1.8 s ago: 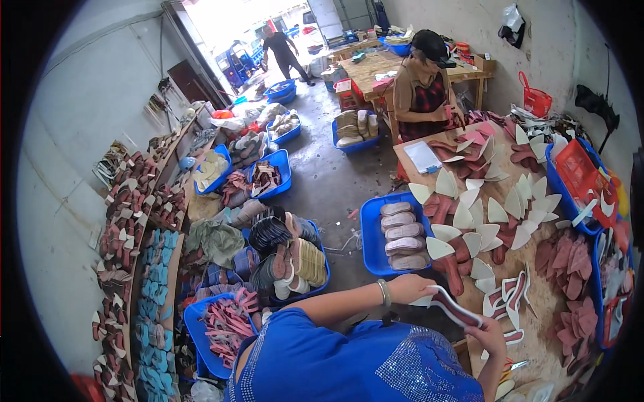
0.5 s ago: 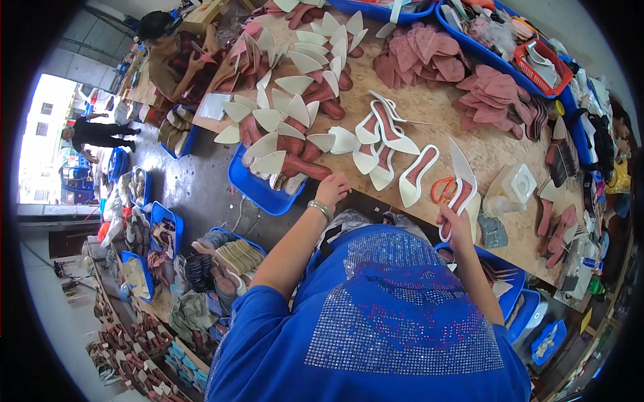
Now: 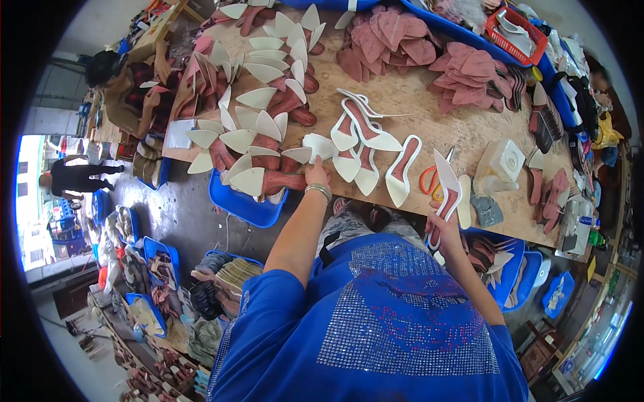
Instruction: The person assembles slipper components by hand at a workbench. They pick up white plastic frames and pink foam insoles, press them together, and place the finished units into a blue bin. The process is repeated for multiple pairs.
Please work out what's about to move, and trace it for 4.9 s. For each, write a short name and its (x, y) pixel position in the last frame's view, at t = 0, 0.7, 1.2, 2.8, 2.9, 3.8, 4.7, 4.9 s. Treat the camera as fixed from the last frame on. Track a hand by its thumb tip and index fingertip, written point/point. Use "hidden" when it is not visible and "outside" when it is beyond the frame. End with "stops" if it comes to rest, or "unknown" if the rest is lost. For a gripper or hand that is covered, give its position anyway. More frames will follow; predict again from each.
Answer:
white-edged pink insole: (447, 196) (433, 190) (397, 193) (310, 134) (312, 133) (317, 151) (270, 182) (272, 181)
stack of white toe pieces: (318, 147) (318, 151) (318, 152) hidden hidden (445, 122) stops
left hand: (318, 156)/(319, 161) (318, 163)/(318, 161) (322, 166)/(321, 162) (336, 174)/(331, 165) (337, 175)/(330, 166) (336, 177)/(333, 169) (270, 199)/(273, 190) (268, 195)/(270, 186)
right hand: (431, 214)/(432, 204) (414, 214)/(416, 201) (382, 221)/(382, 206) (324, 161)/(331, 147) (326, 160)/(332, 146) (322, 179)/(315, 167) (291, 188)/(282, 171) (294, 186)/(287, 174)

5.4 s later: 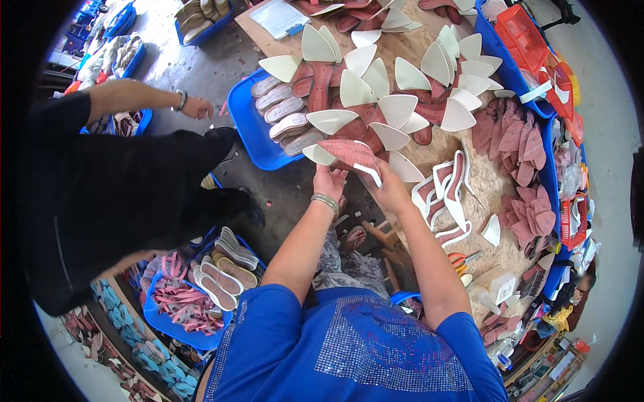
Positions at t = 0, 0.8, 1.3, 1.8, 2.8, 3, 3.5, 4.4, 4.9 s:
white-edged pink insole: (352, 158) (377, 152) (376, 160) (384, 156) (463, 278) (459, 257) (451, 232) (467, 305) (471, 325)
stack of white toe pieces: (491, 231) (491, 231) (491, 231) (491, 231) (491, 231) (491, 231) (491, 231) (489, 228) (493, 246)
stack of pink insoles with cream toes: (333, 159) (357, 155) (352, 160) (364, 156) (372, 158) stops
left hand: (324, 155)/(331, 150) (350, 155)/(346, 149) (344, 164)/(339, 150) (360, 159)/(342, 144) (399, 204)/(393, 194) (419, 195)/(412, 182) (421, 224)/(419, 207) (481, 236)/(483, 215) (488, 247)/(486, 244)
right hand: (368, 177)/(371, 160) (389, 178)/(390, 155) (391, 181)/(398, 159) (396, 182)/(401, 169) (452, 274)/(454, 272) (440, 256)/(444, 259) (450, 238)/(456, 240) (465, 312)/(467, 295) (468, 339)/(471, 314)

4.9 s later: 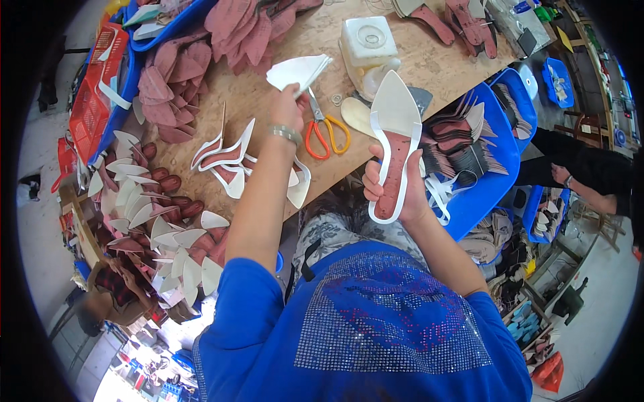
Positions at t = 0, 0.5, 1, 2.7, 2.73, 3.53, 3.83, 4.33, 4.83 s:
white-edged pink insole: (394, 146) (275, 161) (293, 189) (250, 213) (245, 220) (224, 285) (239, 278) (243, 261) (234, 261)
stack of white toe pieces: (298, 72) (297, 202) (277, 247) (260, 269) (258, 272) (233, 309) (247, 301) (253, 294) (258, 288)
left hand: (297, 86)/(298, 84) (323, 222)/(305, 193) (308, 257)/(278, 228) (250, 276)/(257, 270) (251, 279)/(258, 274) (247, 316)/(244, 306) (252, 307)/(246, 297) (257, 301)/(253, 291) (258, 291)/(255, 280)
right hand: (423, 151)/(372, 148) (300, 226)/(297, 183) (295, 244)/(281, 212) (262, 271)/(245, 224) (262, 278)/(243, 231) (252, 317)/(228, 281) (262, 306)/(236, 280) (265, 298)/(243, 266) (263, 287)/(241, 258)

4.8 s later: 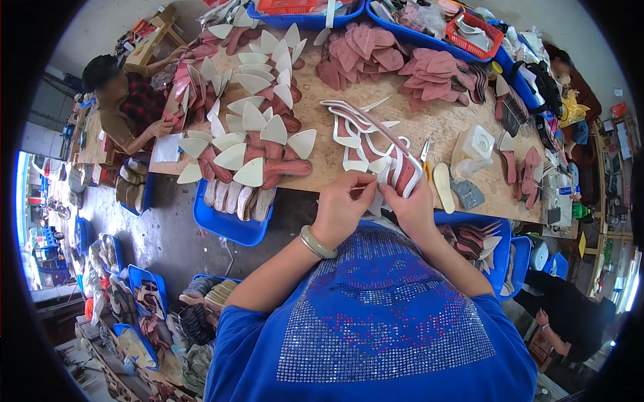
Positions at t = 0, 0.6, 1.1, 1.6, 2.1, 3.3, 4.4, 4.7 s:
white-edged pink insole: (394, 151) (388, 152) (389, 150) (391, 149) (396, 143) (435, 153) (497, 171) (422, 171)
stack of white toe pieces: (382, 181) (376, 186) (375, 184) (378, 182) (392, 184) (407, 172) (374, 161) (374, 173)
small bunch of white toe pieces: hidden hidden hidden hidden hidden hidden (466, 195) (429, 199)
left hand: (372, 186)/(372, 180) (366, 185)/(365, 183) (367, 185)/(366, 182) (370, 182)/(368, 181) (384, 181)/(382, 177) (402, 174)/(407, 168) (387, 153)/(399, 160) (387, 154)/(405, 161)
right hand: (384, 185)/(399, 154) (377, 186)/(390, 156) (377, 186)/(389, 158) (382, 184)/(392, 154) (394, 180)/(410, 149) (416, 175)/(425, 156) (476, 191)/(489, 168) (431, 202)/(452, 172)

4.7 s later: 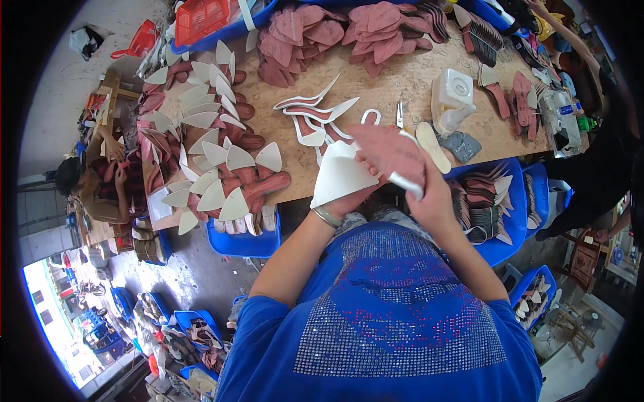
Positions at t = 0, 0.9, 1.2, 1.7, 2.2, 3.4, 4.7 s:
white-edged pink insole: (390, 156) (428, 122) (452, 106) (397, 93) (394, 94) (431, 113) (322, 183)
stack of white toe pieces: (339, 175) (342, 197) (345, 202) (328, 227) (310, 192) (321, 196) (283, 206)
small bunch of white toe pieces: (406, 185) (425, 161) (446, 138) (400, 111) hidden (400, 123) (400, 123)
single white toe piece: hidden hidden hidden hidden hidden (404, 144) (296, 141)
left hand: (346, 150)/(369, 149) (346, 172)/(355, 175) (353, 174)/(367, 178) (323, 222)/(345, 198) (314, 205)/(299, 168) (326, 202)/(331, 180) (257, 171)/(292, 129)
right hand: (411, 186)/(424, 147) (428, 160)/(442, 129) (445, 140)/(457, 113) (410, 109)/(415, 87) (384, 119)/(386, 104) (419, 128)/(419, 112) (342, 223)/(331, 193)

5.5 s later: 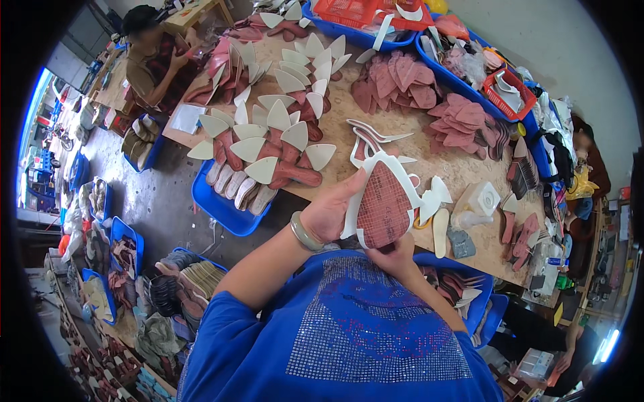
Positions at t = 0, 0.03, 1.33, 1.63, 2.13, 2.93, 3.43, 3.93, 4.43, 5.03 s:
white-edged pink insole: (384, 206) (385, 206) (391, 209) (379, 200) (411, 211) (424, 206) (441, 206) (410, 223) (449, 218) (446, 178)
stack of white toe pieces: (355, 206) (356, 206) (365, 189) (356, 180) (382, 162) (401, 151) (389, 164) (374, 162) (326, 192) (329, 218)
single white toe piece: (386, 164) (387, 164) (388, 175) (378, 169) (402, 180) (416, 165) (451, 163) (414, 192) (461, 196) (466, 175)
left hand: (366, 166)/(399, 156) (366, 166)/(399, 157) (384, 199)/(391, 189) (371, 181)/(373, 187) (400, 167)/(396, 182) (421, 165)/(418, 178) (379, 160)/(386, 158) (347, 159)/(359, 149) (305, 185)/(325, 170) (325, 218)/(337, 210)
right hand: (365, 246)/(372, 223) (365, 246)/(372, 223) (384, 237)/(397, 208) (375, 240)/(394, 211) (398, 247)/(390, 226) (407, 247)/(398, 230) (450, 235)/(430, 216) (416, 244)/(392, 261) (443, 226)/(437, 224) (408, 194)/(410, 185)

